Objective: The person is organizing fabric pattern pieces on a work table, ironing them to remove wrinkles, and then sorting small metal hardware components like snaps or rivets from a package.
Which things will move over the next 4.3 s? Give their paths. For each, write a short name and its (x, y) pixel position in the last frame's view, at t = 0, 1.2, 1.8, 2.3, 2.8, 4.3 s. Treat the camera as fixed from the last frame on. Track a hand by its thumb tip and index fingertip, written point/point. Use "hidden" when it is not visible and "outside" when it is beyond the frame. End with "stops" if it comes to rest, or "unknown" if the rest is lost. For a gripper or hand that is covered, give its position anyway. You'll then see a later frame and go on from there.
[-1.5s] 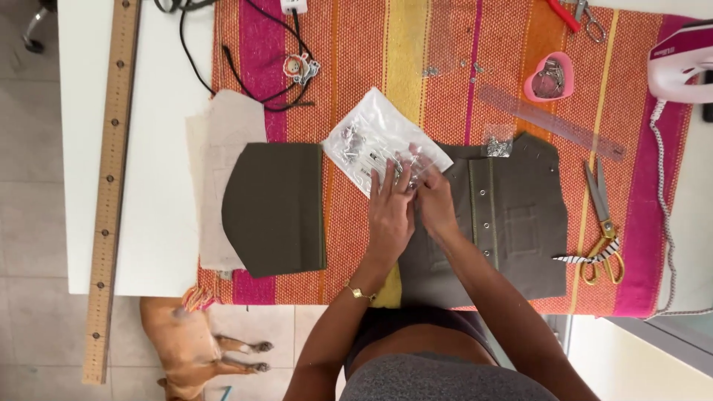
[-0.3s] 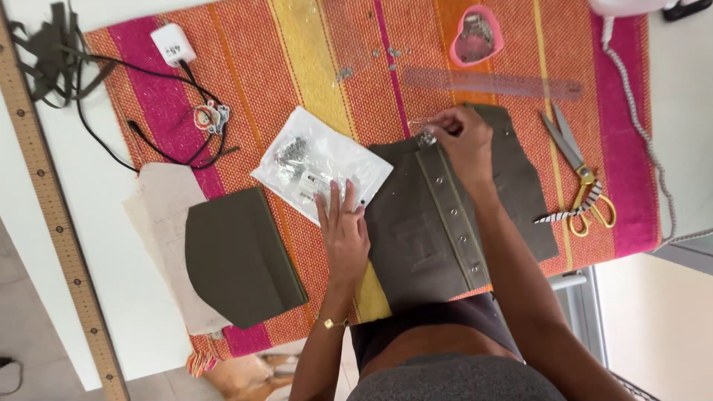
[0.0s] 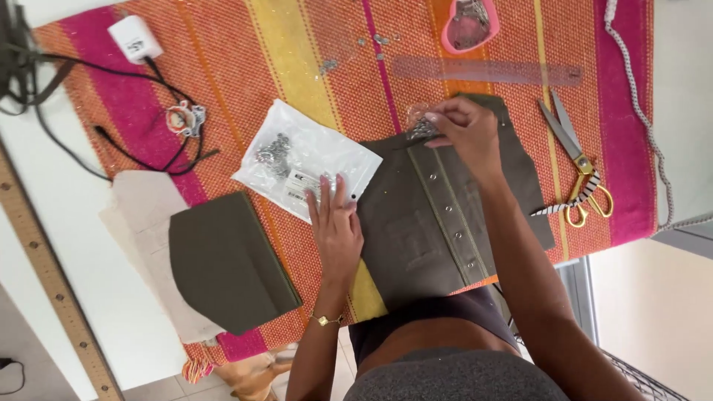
white zip pouch with label: (306, 165) (309, 145) (301, 158) (287, 159) stops
small clear bag of metal snaps: (421, 124) (363, 192) hidden hidden hidden hidden
bunch of loose metal snaps: (379, 45) (379, 45) (379, 45) (379, 45) (360, 38) hidden
left hand: (354, 204)/(357, 206) (348, 187)/(349, 160) (343, 191)/(341, 163) (337, 140)/(326, 113) (350, 69)/(350, 46) (307, 8)/outside
right hand: (429, 119)/(431, 109) (368, 188)/(366, 181) (353, 187)/(340, 181) (376, 68)/(385, 26) (354, 47)/(353, 37) (395, 120)/(393, 136)

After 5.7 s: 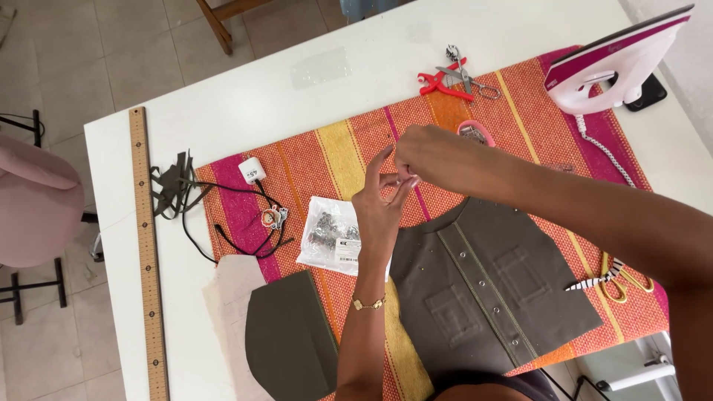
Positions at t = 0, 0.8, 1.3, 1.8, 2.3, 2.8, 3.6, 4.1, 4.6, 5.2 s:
clear zip bag with snap parts: (399, 184) (405, 183) (402, 184) (418, 238) (431, 238) (466, 271) (455, 225) (444, 290) (453, 309) (454, 307)
clear plastic zip bag: (321, 68) (321, 68) (321, 68) (321, 65) (321, 62) (321, 60) (444, 190) (420, 261) (425, 286) (446, 302)
left hand: (418, 180)/(392, 147) (423, 185)/(399, 156) (407, 185)/(400, 166) (422, 247)/(422, 240) (428, 254)/(431, 250) (335, 90)/(340, 73) (438, 227)/(398, 195) (424, 275)/(427, 256) (439, 305)/(444, 289) (425, 294)/(436, 296)
right hand: (415, 171)/(421, 182) (416, 182)/(415, 175) (416, 182)/(417, 174) (437, 248)/(435, 230) (432, 262)/(431, 233) (479, 273)/(476, 269) (461, 232)/(464, 229) (451, 286)/(451, 280) (462, 295)/(463, 280) (462, 290)/(459, 279)

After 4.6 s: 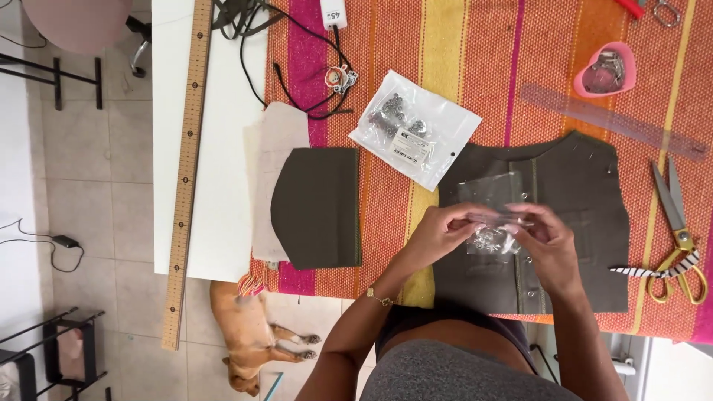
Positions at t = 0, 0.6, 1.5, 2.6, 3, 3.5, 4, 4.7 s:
white zip pouch with label: (414, 129) (414, 129) (414, 129) (420, 151) (429, 153) (452, 158) (453, 201) (459, 194)
clear zip bag with snap parts: (491, 236) (490, 236) (441, 205) (444, 176) hidden hidden hidden hidden
clear plastic zip bag: (490, 197) (499, 224) (444, 197) (446, 173) hidden hidden hidden hidden
left hand: (480, 227)/(494, 213) (469, 212)/(483, 217) (421, 171)/(427, 164) (446, 189)/(451, 182) (442, 186)/(446, 179) (478, 208)/(472, 198) (462, 205)/(461, 201) (462, 196)/(467, 191)
right hand: (505, 227)/(515, 213) (503, 225)/(504, 213) (454, 201)/(453, 197) (432, 179)/(423, 179) (428, 175)/(431, 148) (475, 177)/(478, 179) (494, 202)/(478, 195) (500, 196)/(500, 191)

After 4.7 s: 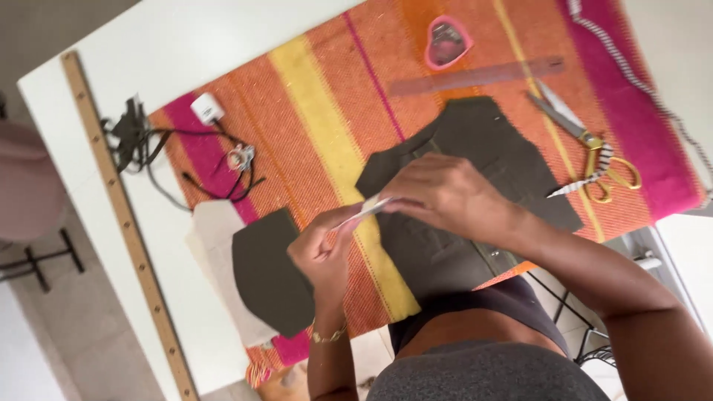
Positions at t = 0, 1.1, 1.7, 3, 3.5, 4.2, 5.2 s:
red snap pliers: hidden outside outside (455, 163) stops
left hand: (359, 217)/(357, 213) (366, 196)/(360, 193) (368, 136)/(363, 123) (405, 44)/(396, 25) (406, 52)/(403, 46) (432, 27)/(421, 23) (414, 41)/(393, 39)
right hand: (381, 205)/(381, 199) outside (463, 1)/outside (426, 57)/(427, 27) (409, 55)/(412, 48) (484, 55)/outside (506, 107)/(521, 78)

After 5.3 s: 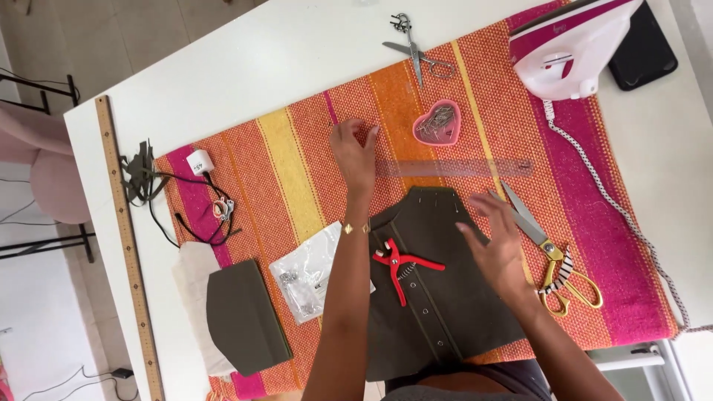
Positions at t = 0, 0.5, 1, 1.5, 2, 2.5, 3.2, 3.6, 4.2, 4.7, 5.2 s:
white zip pouch with label: (312, 273) (312, 273) (315, 270) (302, 288) (294, 300) (302, 298) (311, 292) (304, 292) (309, 290) (306, 290) (310, 279)
red snap pliers: (398, 261) (392, 261) (394, 248) (390, 315) (366, 341) (365, 336) (363, 344) (362, 327) (358, 329) (357, 313) (369, 312)
left hand: (377, 126)/(361, 122) (349, 221)/(324, 209) (371, 287)/(347, 260) (352, 297)/(345, 291) (336, 314)/(335, 310) (338, 314)/(342, 306) (344, 323)/(341, 302) (337, 321)/(330, 301) (339, 317)/(338, 303) (339, 319)/(337, 304) (335, 317)/(329, 301)
right hand: (457, 224)/(469, 202) (420, 267)/(410, 248) (430, 264)/(417, 254) (407, 313)/(397, 303) (372, 334)/(364, 318) (371, 317)/(364, 319) (360, 332)/(358, 305) (380, 309)/(374, 299) (378, 322)/(384, 312) (376, 317)/(381, 314) (391, 310)/(397, 312)

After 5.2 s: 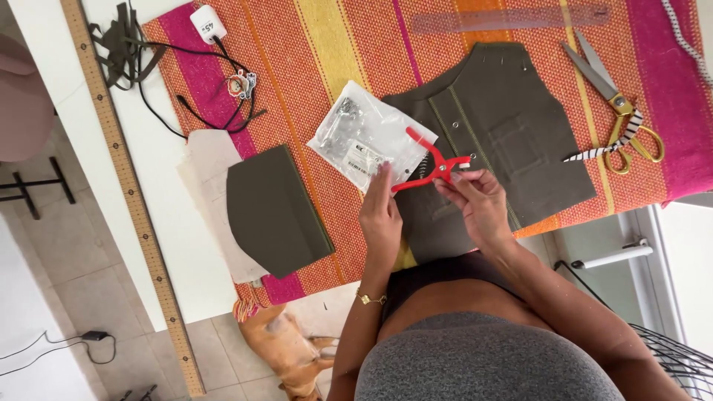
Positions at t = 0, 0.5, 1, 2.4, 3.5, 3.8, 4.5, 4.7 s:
white zip pouch with label: (370, 139) (384, 141) (394, 144) outside outside outside outside outside
red snap pliers: (441, 168) (421, 166) (391, 137) hidden hidden hidden outside outside
left hand: (388, 192)/(390, 166) (411, 186)/(416, 182) (413, 179)/(416, 181) outside outside outside outside outside
right hand: (454, 175)/(460, 178) (429, 180)/(432, 179) (412, 165)/(400, 150) (407, 397)/(404, 398) outside outside outside outside

